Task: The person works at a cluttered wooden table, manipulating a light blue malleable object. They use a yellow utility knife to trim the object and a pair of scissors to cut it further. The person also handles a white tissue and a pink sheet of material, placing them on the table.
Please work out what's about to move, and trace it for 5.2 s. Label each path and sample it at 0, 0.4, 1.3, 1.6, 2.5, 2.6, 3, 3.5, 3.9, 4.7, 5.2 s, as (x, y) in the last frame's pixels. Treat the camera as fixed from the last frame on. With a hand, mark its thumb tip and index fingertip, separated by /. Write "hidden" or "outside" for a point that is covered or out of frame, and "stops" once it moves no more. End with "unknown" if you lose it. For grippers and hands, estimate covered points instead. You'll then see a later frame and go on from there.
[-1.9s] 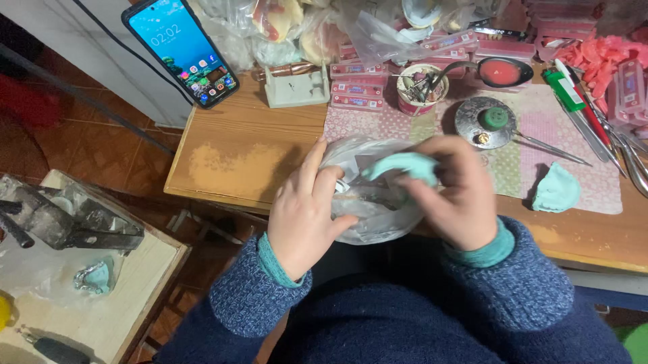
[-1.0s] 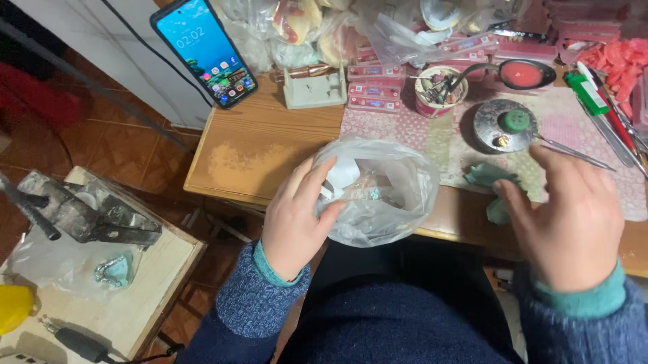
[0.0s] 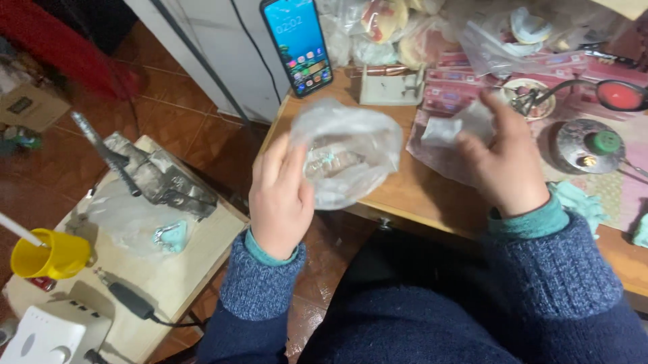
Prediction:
translucent plastic bag: (344, 154) (473, 226) outside outside outside outside (302, 136) (304, 126) stops
light blue rounded dental impression: (641, 231) (641, 231) (641, 231) (641, 231) (641, 231) (641, 231) (641, 231) outside (559, 305) (380, 291) (403, 312)
white tissue: (451, 129) (440, 142) stops
wooden drawer: hidden hidden (602, 308) (602, 308) (602, 308) (602, 308) (602, 308) (602, 308) (596, 343) outside outside
left hand: (299, 179)/(301, 141) (434, 239)/(462, 224) outside outside outside outside (307, 201)/(311, 193) (369, 223)/(360, 212) (539, 318)/(559, 273) (378, 287)/(380, 263) (400, 312)/(404, 282)
right hand: (468, 137)/(486, 98) (481, 265)/(514, 201) outside outside outside outside (624, 261)/outside (614, 254)/outside (542, 341)/(605, 283) outside outside

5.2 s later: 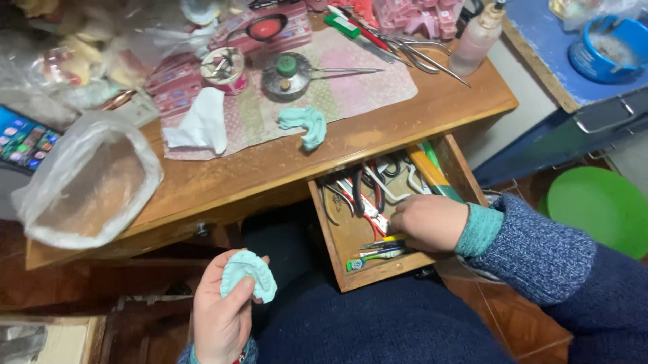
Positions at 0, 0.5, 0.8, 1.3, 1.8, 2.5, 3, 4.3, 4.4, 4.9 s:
light blue rounded dental impression: (249, 276) (227, 270) (250, 245) (357, 213) (471, 205) (504, 243) (493, 260) (487, 258) (484, 257) (471, 253)
wooden drawer: (415, 261) (423, 244) (401, 157) (435, 153) stops
yellow utility knife: (390, 242) (461, 253) (416, 211) (470, 274) (453, 280) (614, 228) (577, 233) (572, 243) (571, 241) (554, 237)
metal waste bin with liner: (491, 207) (491, 207) (491, 207) (494, 228) (480, 242) (574, 203) stops
left hand: (252, 277)/(245, 251) (240, 265)/(235, 240) (280, 233)/(268, 208) (414, 202)/(412, 175) (538, 191)/(534, 176) (569, 220)/(573, 219) (554, 235)/(559, 237) (550, 231)/(554, 234) (547, 233)/(552, 235) (529, 233)/(532, 235)
right hand: (409, 243)/(388, 232) (477, 271)/(458, 244) (424, 227)/(417, 208) (463, 283)/(469, 267) (445, 279)/(450, 282) (595, 226)/(587, 227) (575, 248)/(548, 243) (557, 264)/(546, 241) (557, 259)/(546, 239) (548, 251)/(528, 236)

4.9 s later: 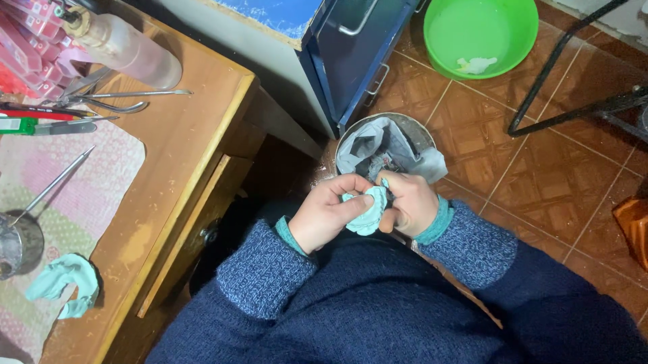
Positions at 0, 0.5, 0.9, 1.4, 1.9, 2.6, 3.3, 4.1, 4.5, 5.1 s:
light blue rounded dental impression: (364, 210) (359, 206) (358, 204) (358, 199) (361, 207) (361, 206) (360, 208) (362, 205) (349, 193) (359, 209)
yellow utility knife: (389, 196) (381, 195) (380, 195) (380, 183) (379, 183) (378, 182) (394, 211) (405, 203) (410, 199) (386, 193)
left hand: (370, 202)/(377, 198) (362, 197)/(367, 196) (361, 196)/(366, 193) (359, 193)/(362, 182) (362, 201)/(368, 182) (360, 199)/(362, 170) (362, 196)/(367, 186) (366, 199)/(369, 185) (353, 187)/(347, 161) (361, 194)/(366, 184)
right hand: (383, 228)/(382, 190) (377, 219)/(375, 197) (375, 215)/(366, 196) (365, 240)/(376, 179) (370, 246)/(362, 181) (372, 240)/(376, 192) (382, 198)/(381, 207) (387, 193)/(384, 200) (389, 178)/(386, 182) (382, 223)/(380, 192)

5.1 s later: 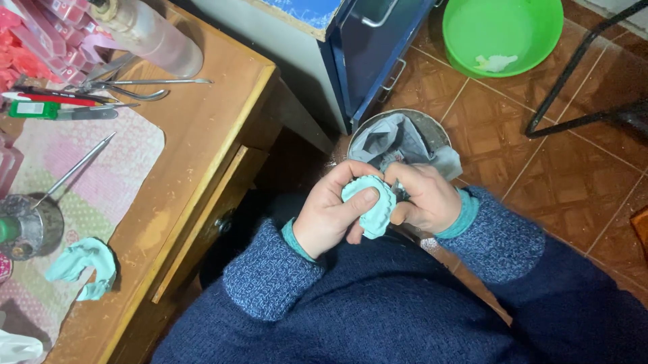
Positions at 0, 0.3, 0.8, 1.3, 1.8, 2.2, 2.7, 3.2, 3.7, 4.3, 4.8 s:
light blue rounded dental impression: (371, 205) (367, 199) (367, 198) (369, 200) (365, 192) (366, 193) (401, 158) (395, 183) (371, 166) (370, 184) (378, 189)
yellow utility knife: (399, 191) (398, 190) (397, 188) (396, 190) (395, 192) (394, 193) (428, 146) (419, 185) (400, 181) (399, 170) (396, 169)
left hand: (373, 190)/(379, 181) (371, 186)/(375, 174) (367, 184)/(367, 173) (367, 186)/(378, 178) (364, 182)/(370, 175) (361, 183)/(362, 176) (400, 162)/(396, 148) (399, 183)/(406, 169) (375, 163)/(378, 154) (364, 168)/(376, 154) (369, 173)/(379, 163)
right hand: (394, 221)/(392, 189) (387, 203)/(382, 187) (370, 242)/(393, 177) (383, 239)/(384, 184) (379, 219)/(372, 189) (393, 209)/(388, 188) (428, 156)/(426, 148) (395, 213)/(403, 180) (381, 194)/(395, 176) (386, 182)/(395, 166) (383, 180)/(390, 172)

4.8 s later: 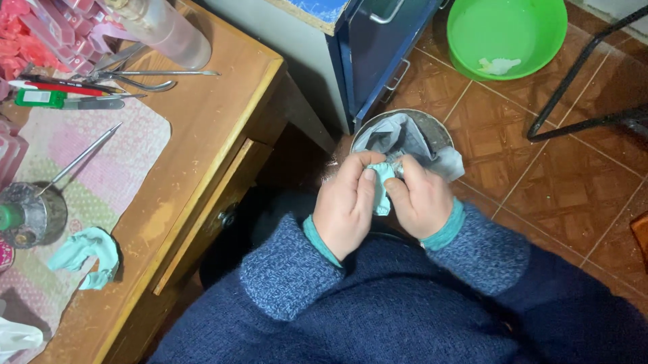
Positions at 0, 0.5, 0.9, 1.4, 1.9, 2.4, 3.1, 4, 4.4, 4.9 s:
light blue U-shaped dental impression: (89, 254) (89, 254) (89, 254) (89, 254) (89, 254) (93, 251) (386, 207) (396, 173) (399, 185) (395, 180)
light blue rounded dental impression: (381, 187) (379, 184) (256, 233) (73, 306) (63, 307) (55, 329) stops
yellow utility knife: (399, 168) (468, 168) (498, 168) (425, 154) (408, 154) (389, 156) (426, 181) (427, 176) (427, 166) (419, 170)
metal waste bin with liner: (403, 148) (403, 148) (409, 156) (402, 163) (394, 178) (376, 184) (396, 143) stops
left hand: (372, 170)/(382, 161) (365, 165)/(373, 159) (379, 194)/(384, 185) (41, 345)/(12, 333) (41, 333)/(0, 330) (122, 260)/(2, 250) (371, 240)/(387, 145) (389, 183)/(392, 131) (390, 191)/(403, 145) (388, 182)/(399, 144)
right hand: (386, 178)/(392, 171) (387, 175)/(389, 169) (434, 163)/(440, 164) (426, 160)/(428, 147) (398, 169)/(409, 143) (382, 163)/(387, 137) (405, 246)/(408, 175) (421, 161)/(407, 149) (405, 226)/(416, 163) (397, 215)/(412, 161)

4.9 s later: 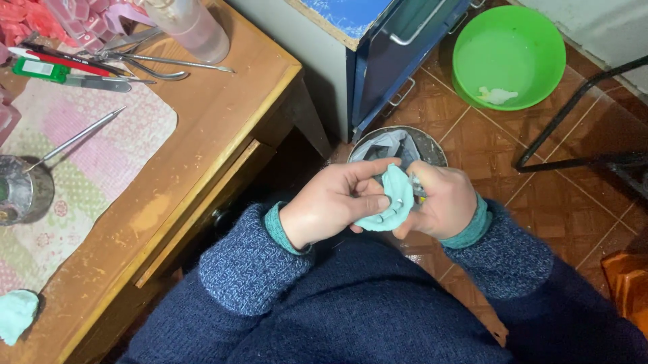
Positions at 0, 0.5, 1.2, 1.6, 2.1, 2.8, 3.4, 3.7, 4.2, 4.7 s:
light blue U-shaped dental impression: (393, 200) (373, 180) (375, 197) (366, 190) (373, 204) (365, 194) (362, 193) (355, 179) (357, 185) (352, 174)
yellow utility knife: (418, 193) (398, 193) (399, 192) (390, 192) (404, 194) (395, 199) (390, 193) (390, 193) (390, 192) hidden
left hand: (387, 203)/(402, 165) (372, 186)/(375, 151) (375, 205)/(375, 166) (367, 193)/(360, 162) (375, 205)/(361, 168) (366, 194)/(355, 159) (364, 192)/(350, 160) (357, 178)/(337, 151) (362, 190)/(335, 158) (359, 175)/(325, 154)
right hand: (391, 236)/(411, 183) (379, 205)/(398, 194) (382, 230)/(391, 186) (375, 212)/(386, 189) (378, 244)/(401, 183) (383, 221)/(383, 186) (371, 235)/(382, 185) (369, 213)/(368, 181) (364, 248)/(382, 179) (365, 206)/(364, 178)

